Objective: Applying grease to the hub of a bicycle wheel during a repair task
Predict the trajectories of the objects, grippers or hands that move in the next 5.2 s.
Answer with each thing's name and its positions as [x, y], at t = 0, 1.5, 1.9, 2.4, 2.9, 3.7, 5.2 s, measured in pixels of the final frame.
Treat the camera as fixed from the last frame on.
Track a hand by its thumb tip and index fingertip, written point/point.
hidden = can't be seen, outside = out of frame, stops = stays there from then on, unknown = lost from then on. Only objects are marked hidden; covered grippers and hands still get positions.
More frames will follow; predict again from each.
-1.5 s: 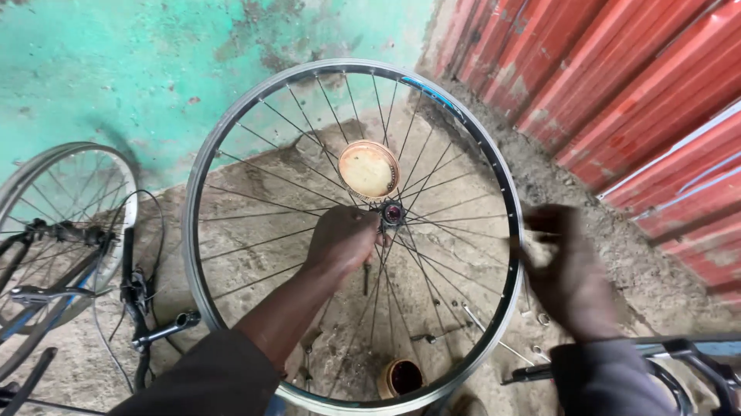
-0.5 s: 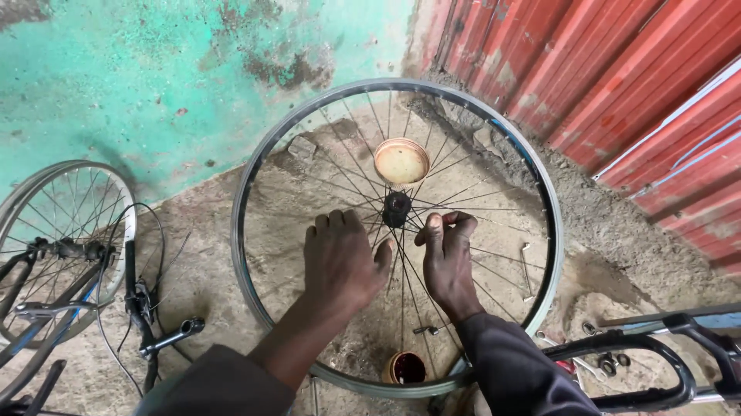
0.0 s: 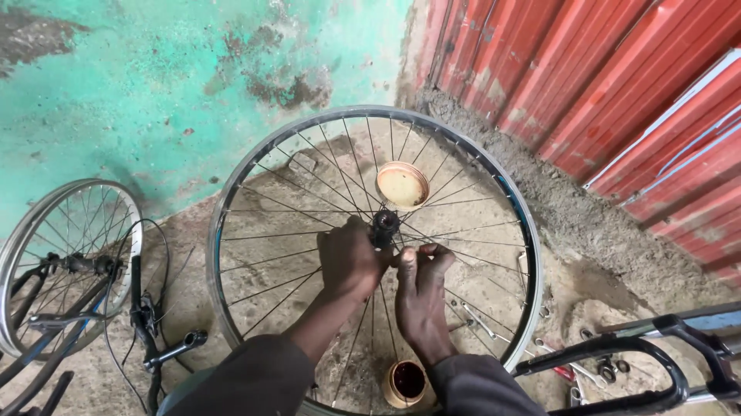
bicycle wheel with silver rim and blue label: [382, 237] [396, 231] [395, 232] stops
shallow round tan jar lid: [402, 185] [426, 190] [427, 192] [423, 191] [428, 197] stops
right hand: [408, 246]/[420, 250] [430, 227]/[437, 210] [428, 229]/[435, 214] [426, 230]/[433, 205] [435, 211]/[445, 205] [431, 241]/[436, 221] [438, 216]/[446, 209]

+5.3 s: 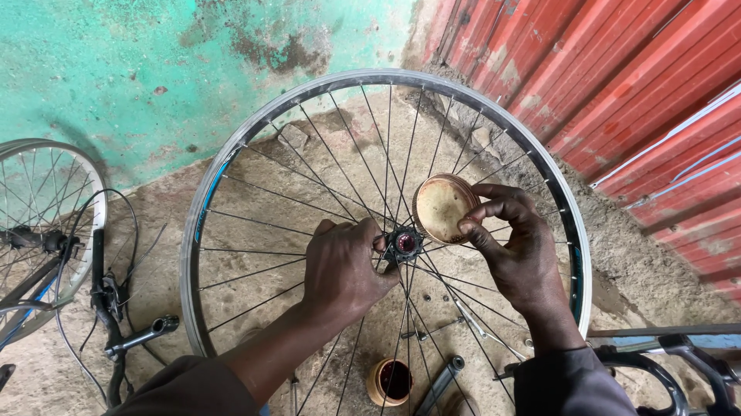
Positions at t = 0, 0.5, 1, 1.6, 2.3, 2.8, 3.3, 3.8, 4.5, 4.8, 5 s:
bicycle wheel with silver rim and blue label: [399, 246] [398, 245] [394, 246] [392, 245] [394, 245] [392, 243] [392, 243] [391, 244] [393, 243] [387, 236] [393, 232]
left hand: [398, 263]/[378, 251] [394, 264]/[375, 252] [428, 282]/[378, 246] [425, 281]/[377, 244] [426, 285]/[376, 246] [421, 292]/[372, 243] [424, 278]/[373, 244] [425, 282]/[373, 243] [390, 267]/[372, 240] [368, 248]/[358, 208] [370, 238]/[351, 205]
right hand: [461, 222]/[468, 220] [434, 244]/[448, 229] [397, 277]/[398, 242] [394, 276]/[397, 242] [394, 280]/[401, 236] [385, 287]/[384, 236] [402, 278]/[410, 228] [397, 279]/[407, 235] [452, 274]/[501, 210] [449, 254]/[484, 216] [442, 249]/[479, 217]

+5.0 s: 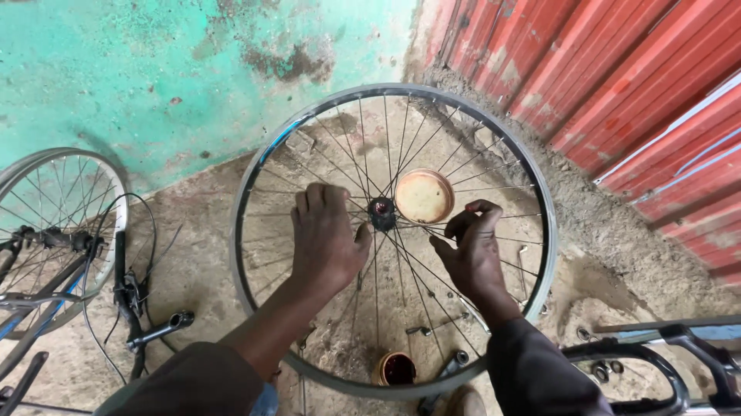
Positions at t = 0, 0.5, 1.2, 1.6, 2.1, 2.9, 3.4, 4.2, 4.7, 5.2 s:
shallow round tan jar lid: [424, 196] [421, 192] [427, 207] [448, 194] stops
left hand: [364, 229]/[346, 199] [397, 247]/[367, 246] [397, 252]/[373, 241] [403, 261]/[378, 243] [405, 258]/[380, 242] [402, 255]/[380, 240] [404, 257]/[376, 241] [402, 258]/[380, 243] [403, 262]/[382, 243] [399, 266]/[383, 243]
right hand: [434, 240]/[467, 208] [428, 244]/[467, 210] [407, 235]/[464, 190] [424, 219]/[489, 177] [444, 232]/[468, 196] [452, 227]/[458, 218] [449, 227]/[464, 206] [440, 228]/[452, 202] [400, 242]/[407, 213] [391, 244]/[398, 219]

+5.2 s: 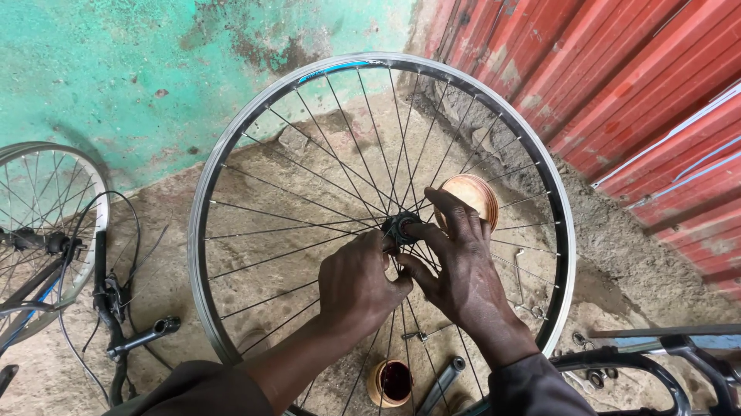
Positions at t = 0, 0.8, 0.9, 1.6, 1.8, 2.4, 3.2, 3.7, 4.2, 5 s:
bicycle wheel with silver rim and blue label: [397, 231] [397, 232] [397, 233] [367, 221] [336, 217] [348, 231] [338, 232] [342, 230] [320, 210] [354, 233]
shallow round tan jar lid: [465, 205] [465, 208] [465, 209] [431, 194] [412, 212] [469, 266] [442, 282] [390, 310] [439, 306] [412, 248]
left hand: [403, 276]/[386, 252] [400, 274]/[386, 250] [396, 272]/[385, 252] [380, 260]/[363, 248] [357, 253]/[343, 241] [362, 259]/[345, 255] [347, 258]/[335, 254] [354, 256]/[341, 252] [339, 235]/[322, 233] [354, 213]/[354, 257]
right hand: [398, 255]/[406, 229] [395, 259]/[405, 223] [391, 262]/[401, 226] [540, 239]/[544, 245] [475, 299]/[467, 298] [542, 277]/[498, 262] [501, 279]/[455, 279] [431, 294]/[394, 296] [467, 301]/[451, 301] [449, 222]/[428, 237]

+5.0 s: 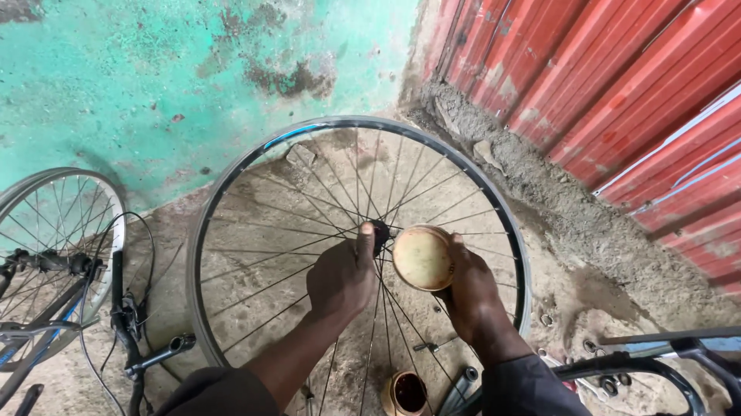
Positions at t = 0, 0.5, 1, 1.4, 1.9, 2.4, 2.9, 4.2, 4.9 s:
bicycle wheel with silver rim and blue label: [368, 245] [383, 265] [385, 270] [386, 267] [343, 253] [304, 223] [312, 221] [306, 224] [353, 250]
shallow round tan jar lid: [424, 258] [413, 269] [414, 272] [415, 274] [368, 243] [323, 214] [331, 214] [329, 215] [377, 243]
left hand: [368, 226]/[367, 268] [387, 252]/[374, 279] [390, 252]/[379, 284] [391, 251]/[378, 283] [346, 227]/[338, 259] [300, 203]/[296, 226] [305, 202]/[304, 227] [303, 199]/[300, 231] [355, 223]/[346, 252]
right hand: [458, 232]/[438, 247] [450, 223]/[436, 259] [479, 235]/[429, 224] [544, 242]/[451, 209] [563, 280]/[554, 276] outside/[417, 384] outside/[415, 396] [449, 352]/[444, 341] [472, 228]/[469, 214]

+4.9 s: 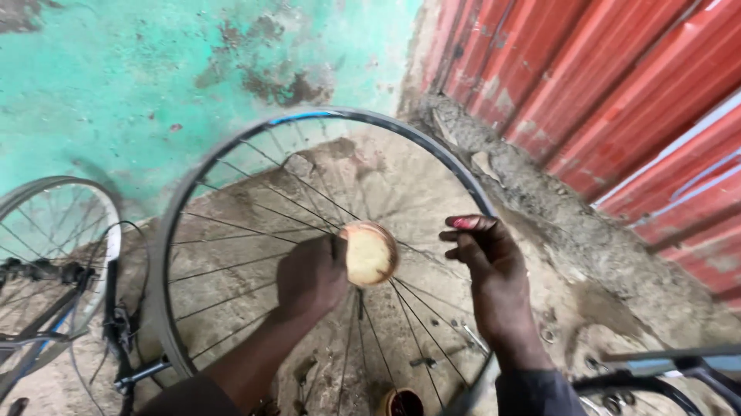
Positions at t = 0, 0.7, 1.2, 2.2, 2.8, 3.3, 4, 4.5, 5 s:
bicycle wheel with silver rim and blue label: [342, 260] [373, 283] [387, 294] [402, 293] [406, 301] [406, 308] [401, 296] stops
shallow round tan jar lid: [366, 253] [399, 294] [405, 283] [415, 317] [415, 308] [422, 305] [468, 273] [457, 274] [459, 268]
left hand: [343, 233]/[335, 262] [377, 266]/[364, 287] [379, 258]/[359, 293] [394, 290]/[383, 288] [386, 283]/[372, 289] [393, 330]/[377, 318] [400, 324]/[380, 297] stops
right hand: [460, 239]/[457, 224] [447, 258]/[450, 232] [445, 265]/[447, 252] [445, 267]/[451, 267] [434, 291]/[443, 270] [440, 289]/[446, 267] [496, 256]/[509, 234] [477, 258]/[493, 233] [487, 258]/[498, 232]

